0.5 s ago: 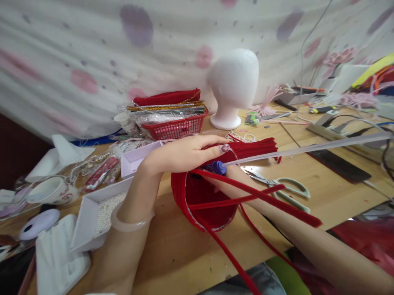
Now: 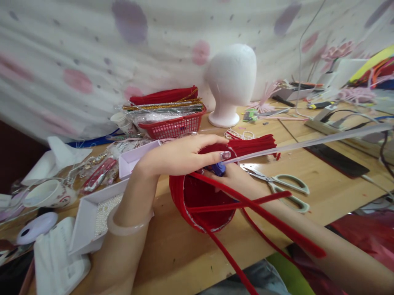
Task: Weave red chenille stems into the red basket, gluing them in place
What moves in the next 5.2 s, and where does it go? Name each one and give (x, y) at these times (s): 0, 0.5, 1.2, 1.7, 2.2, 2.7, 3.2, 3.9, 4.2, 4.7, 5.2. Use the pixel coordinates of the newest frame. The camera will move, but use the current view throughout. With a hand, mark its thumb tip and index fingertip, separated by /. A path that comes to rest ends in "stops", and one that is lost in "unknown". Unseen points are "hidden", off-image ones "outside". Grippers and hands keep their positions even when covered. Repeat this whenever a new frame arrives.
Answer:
blue hot glue gun: (216, 169) (217, 171) (219, 174) (219, 176) (220, 176) (220, 177) (220, 178) (224, 185) (225, 186) (228, 188) (228, 190)
left hand: (227, 154)/(231, 144) (229, 157)/(233, 145) (228, 160)/(235, 147) (228, 162)/(237, 149) (232, 164)/(239, 151) (231, 163)/(238, 150) (231, 164)/(238, 151) (236, 172)/(244, 159) (237, 176)/(246, 162) (238, 175)/(248, 150) (243, 180)/(241, 160)

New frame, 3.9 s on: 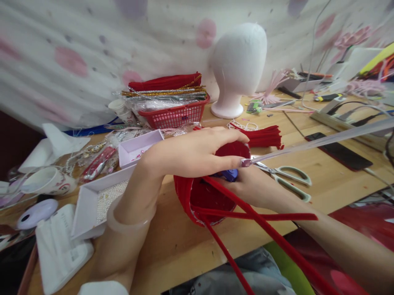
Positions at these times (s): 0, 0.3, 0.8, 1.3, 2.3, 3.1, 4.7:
red chenille basket: (207, 187) (208, 187) (208, 188) (207, 189) (206, 194) (204, 199) (205, 203)
blue hot glue gun: (228, 175) (229, 175) (233, 177) (233, 179) (239, 184) (245, 191) (251, 199)
left hand: (245, 160)/(252, 147) (246, 163)/(254, 150) (247, 162)/(257, 138) (252, 167)/(249, 148) (254, 176)/(253, 158) (258, 179)/(254, 161) (262, 188)/(256, 170)
right hand: (212, 177)/(214, 174) (212, 173)/(218, 179) (215, 179)/(221, 181) (215, 179)/(216, 175) (220, 185)/(228, 190) (223, 189)/(241, 201) (231, 199)/(246, 210)

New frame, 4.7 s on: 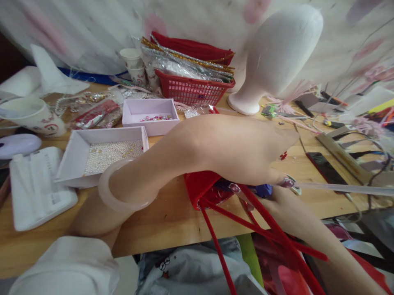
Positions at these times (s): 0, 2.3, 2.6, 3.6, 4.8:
red chenille basket: (212, 182) (235, 182) (251, 188) (249, 189) (248, 192)
blue hot glue gun: (255, 190) (263, 193) (265, 196) (270, 206) (274, 214)
left hand: (291, 177)/(277, 162) (312, 160)/(277, 175) (320, 173)/(303, 184) (311, 183)/(303, 182) (331, 194)/(305, 182)
right hand: (236, 185)/(246, 199) (242, 194)/(247, 209) (241, 198)/(246, 212) (243, 207)/(243, 217) (247, 213)/(250, 224)

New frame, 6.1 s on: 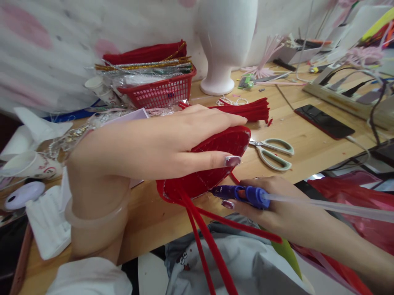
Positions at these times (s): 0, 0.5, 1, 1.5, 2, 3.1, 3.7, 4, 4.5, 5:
red chenille basket: (203, 168) (203, 167) (199, 170) (199, 165) (193, 166) (193, 156) (185, 155) (191, 157) (205, 160) (204, 160)
blue hot glue gun: (244, 195) (245, 196) (320, 170) (329, 128) stops
red chenille stem: (235, 179) (235, 179) (235, 179) (235, 179) (235, 179) (294, 165) hidden hidden (307, 219) (261, 201)
left hand: (238, 157)/(243, 146) (233, 156)/(249, 138) (230, 150)/(247, 124) (221, 137)/(233, 119) (206, 141)/(219, 118) (226, 104)/(222, 114) (192, 92)/(197, 91) (184, 107)/(192, 103) (222, 99)/(227, 110) (221, 102)/(224, 111)
right hand: (224, 199)/(242, 208) (226, 200)/(239, 206) (294, 171)/(287, 179) (305, 122)/(304, 134) (298, 150)/(299, 157) (266, 154)/(266, 153) (337, 158)/(332, 137) outside/(342, 181) (236, 174)/(217, 162) (223, 173)/(210, 174)

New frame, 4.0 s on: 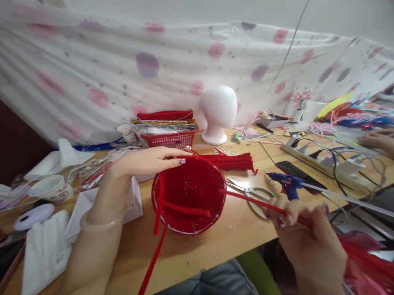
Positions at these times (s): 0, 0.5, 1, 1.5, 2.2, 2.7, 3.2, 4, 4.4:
red chenille basket: (188, 195) (198, 199) stops
red chenille stem: (289, 215) (252, 247) (235, 240) (231, 241) (234, 250) (229, 250) (226, 249) (213, 227) (223, 200)
left hand: (187, 160)/(193, 155) (210, 160)/(216, 163) (210, 162)/(214, 163) (210, 164)/(214, 163) (210, 167)/(215, 162) stops
right hand: (321, 205)/(289, 225) (222, 215)/(208, 202) (213, 212)/(202, 212) (209, 211)/(200, 213) (209, 215)/(200, 219) (206, 217)/(202, 229) (204, 217)/(200, 227) (208, 210)/(201, 212) (202, 209)/(199, 210)

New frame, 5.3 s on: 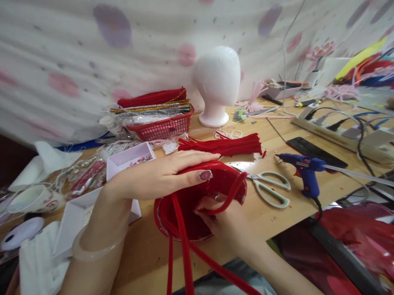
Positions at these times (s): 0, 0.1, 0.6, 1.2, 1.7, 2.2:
red chenille basket: (199, 201) (200, 201) (198, 200) (200, 202) (200, 205) (197, 211)
red chenille stem: (224, 197) (223, 197) (211, 193) (220, 202) (250, 246) (242, 262)
left hand: (213, 173)/(221, 157) (213, 174)/(221, 157) (212, 174)/(220, 158) (211, 174)/(220, 158) (208, 175)/(217, 162) (193, 188)/(202, 167)

